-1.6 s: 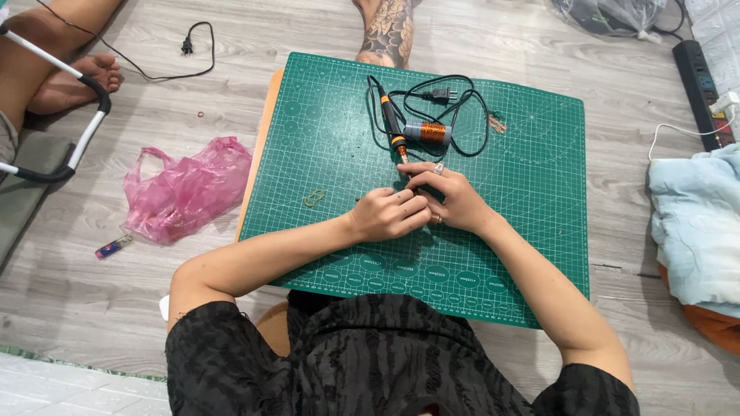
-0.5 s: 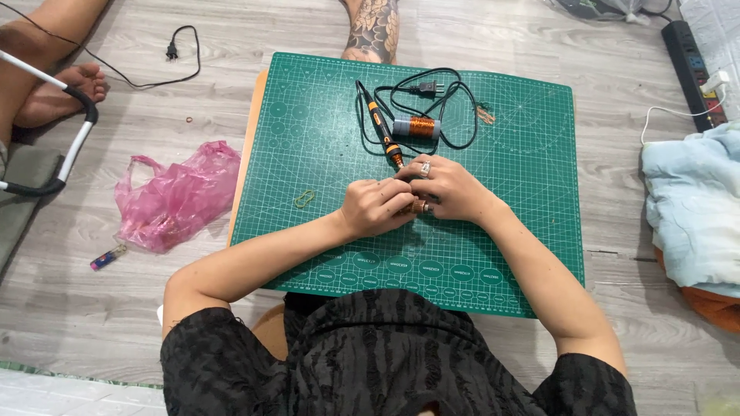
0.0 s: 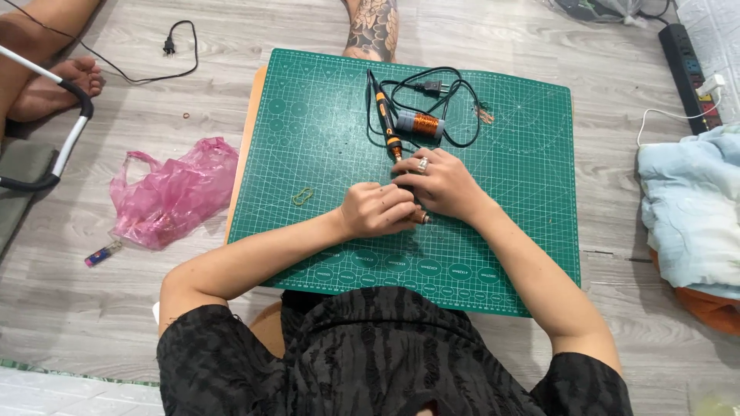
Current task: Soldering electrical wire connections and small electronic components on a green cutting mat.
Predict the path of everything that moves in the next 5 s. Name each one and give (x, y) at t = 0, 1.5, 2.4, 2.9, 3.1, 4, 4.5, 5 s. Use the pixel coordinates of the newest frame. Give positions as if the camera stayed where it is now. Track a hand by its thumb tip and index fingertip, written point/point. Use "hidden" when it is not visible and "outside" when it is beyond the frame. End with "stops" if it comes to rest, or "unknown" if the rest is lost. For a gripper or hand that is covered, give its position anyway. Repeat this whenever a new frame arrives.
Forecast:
black and orange soldering iron: (390, 132) (389, 130) (388, 137) (390, 135) (391, 135) (423, 106) (431, 118) (418, 125)
copper-wound motor armature: (402, 210) (408, 223) (406, 226) (407, 228) (407, 228) (411, 225) (395, 181) (406, 191)
left hand: (419, 213)/(410, 207) (423, 222)/(415, 220) (423, 225)/(415, 220) (421, 232)/(418, 224) (423, 231)/(420, 224) (427, 224)/(419, 222) (416, 176)/(401, 172) (416, 195)/(410, 190)
right hand: (408, 177)/(398, 181) (403, 170)/(396, 171) (395, 185)/(390, 181) (390, 195)/(406, 189) (390, 193)/(396, 186) (438, 157)/(430, 138) (454, 140)/(441, 144) (433, 154)/(433, 157)

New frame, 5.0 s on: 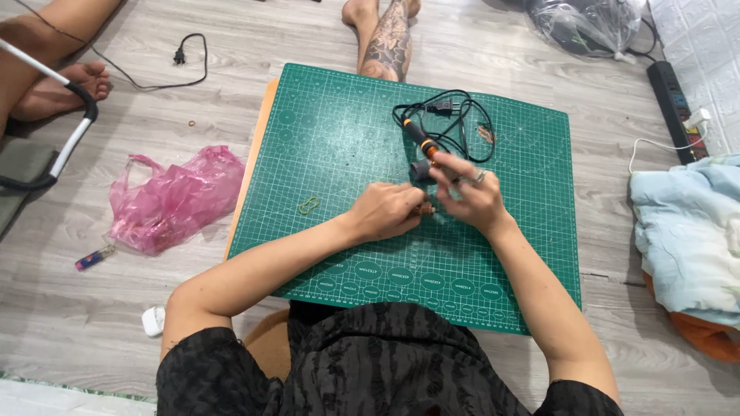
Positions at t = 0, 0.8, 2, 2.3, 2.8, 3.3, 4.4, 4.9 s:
black and orange soldering iron: (424, 142) (438, 137) (384, 155) (385, 157) (385, 155) (386, 154) (377, 151) (377, 151)
copper-wound motor armature: (408, 206) (399, 198) (407, 208) (411, 204) (411, 203) (410, 203) (408, 208) (391, 208)
left hand: (417, 210)/(412, 204) (410, 194)/(410, 187) (418, 204)/(410, 201) (417, 198)/(410, 194) (414, 199)/(410, 196) (414, 200)/(411, 195) (413, 206)/(415, 201) (404, 204)/(403, 203)
right hand: (438, 171)/(438, 174) (497, 155)/(485, 178) (421, 213)/(442, 208) (419, 212)/(444, 214) (418, 218)/(441, 213) (419, 216)/(440, 213) (438, 216)/(449, 210) (613, 297)/(615, 311)

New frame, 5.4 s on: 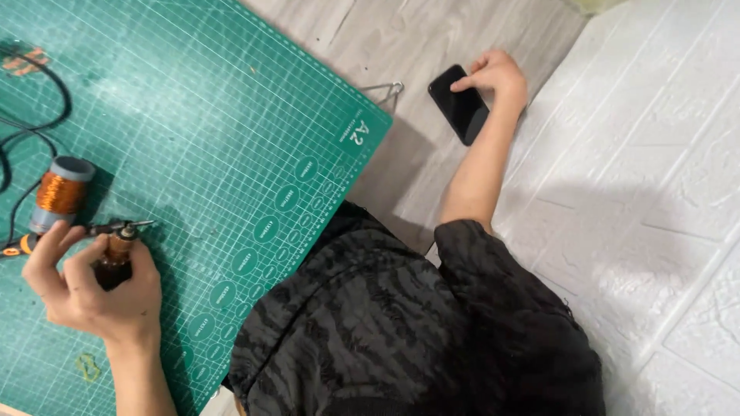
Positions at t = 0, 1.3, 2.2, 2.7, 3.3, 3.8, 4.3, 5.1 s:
copper-wound motor armature: (113, 265) (109, 272) (85, 317) (110, 268) (115, 252) (115, 258) (112, 256) (108, 268)
gray spool of copper wire: (61, 194) (61, 194) (61, 194) (61, 194) (61, 194) (61, 194) (61, 194) (16, 205)
left hand: (115, 238)/(103, 247) (111, 250)/(100, 257) (92, 288)/(82, 308) (115, 250)/(93, 259) (124, 238)/(93, 240) (126, 241)/(95, 245) (126, 241)/(94, 241) (118, 249)/(100, 255)
right hand: (458, 90)/(474, 78) (473, 60)/(481, 50) (94, 407)/(128, 369) (58, 290)/(67, 269) (51, 282)/(62, 269) (46, 287)/(60, 274) (53, 260)/(71, 251) outside/(2, 231)

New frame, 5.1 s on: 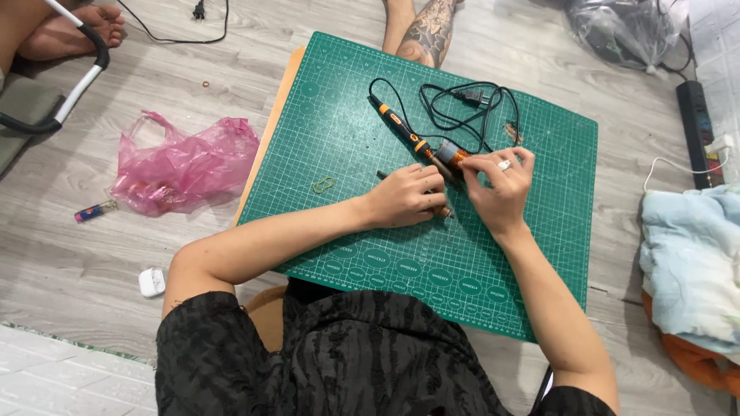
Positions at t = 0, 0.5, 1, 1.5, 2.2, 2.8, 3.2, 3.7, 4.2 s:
black and orange soldering iron: (413, 139) (413, 139) (413, 139) (413, 139) (413, 139) (427, 162) (427, 163) (429, 154) (426, 156)
copper-wound motor armature: (424, 202) (427, 209) (434, 206) (436, 207) (435, 183) (438, 213) (437, 223) (444, 217) (432, 202)
left hand: (437, 206)/(444, 202) (440, 214)/(440, 215) (445, 222)/(446, 199) (444, 225)/(448, 202) (444, 184)/(441, 185) (449, 221)/(447, 225) (450, 237)/(452, 235) (446, 227)/(460, 221) (421, 213)/(443, 206)
right hand: (465, 157)/(466, 165) (469, 147)/(470, 151) (476, 158)/(483, 149) (481, 165)/(474, 161) (469, 182)/(455, 202) (454, 182)/(446, 194) (448, 185)/(443, 196) (454, 184)/(446, 183) (457, 192)/(451, 189)

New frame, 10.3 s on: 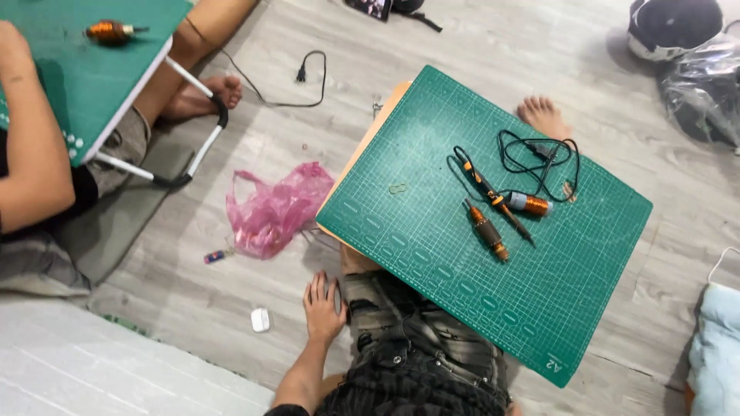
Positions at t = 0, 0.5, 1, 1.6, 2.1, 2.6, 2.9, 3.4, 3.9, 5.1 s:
copper-wound motor armature: (487, 231) (487, 231) (487, 231) (487, 231) (487, 231) (487, 231) (487, 231) (485, 285) (497, 269) (508, 234)
lap table with green cutting mat: (486, 220) (486, 220) (486, 220) (500, 208) (496, 217) (502, 232) (503, 237) (508, 239) (521, 247) (521, 247)
left hand: (345, 298)/(337, 278) (348, 304)/(337, 281) (328, 299)/(328, 295) (351, 211)/(338, 199) (355, 254)/(338, 240) (365, 288)/(348, 292) (365, 294)/(346, 299) (492, 303)/(529, 285) (526, 291)/(535, 279) (541, 256)/(554, 240)

